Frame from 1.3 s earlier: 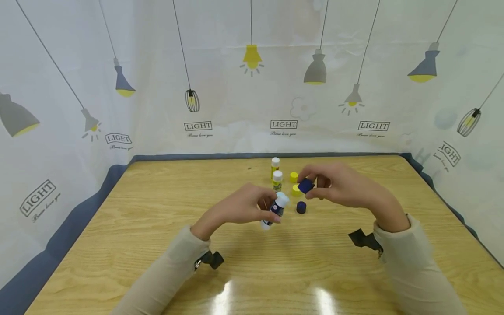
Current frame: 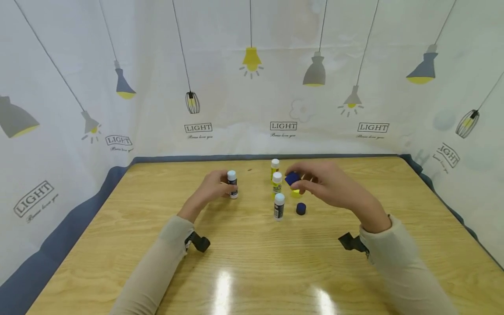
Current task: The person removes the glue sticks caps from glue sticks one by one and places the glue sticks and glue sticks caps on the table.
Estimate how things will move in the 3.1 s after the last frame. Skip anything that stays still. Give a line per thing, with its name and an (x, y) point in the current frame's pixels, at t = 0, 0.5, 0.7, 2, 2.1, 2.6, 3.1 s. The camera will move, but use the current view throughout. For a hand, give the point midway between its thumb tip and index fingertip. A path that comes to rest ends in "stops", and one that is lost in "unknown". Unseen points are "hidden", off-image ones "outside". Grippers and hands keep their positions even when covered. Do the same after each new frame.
dark blue and white glue stick: (232, 185) (229, 189) (226, 188) (222, 193) stops
dark blue glue stick cap: (292, 179) (259, 171) (241, 175) (242, 200) stops
left hand: (238, 182) (235, 189) (232, 189) (229, 194) (229, 194) (224, 192) (204, 166)
right hand: (287, 180) (253, 170) (238, 173) (243, 199) (243, 198) (238, 180) (270, 162)

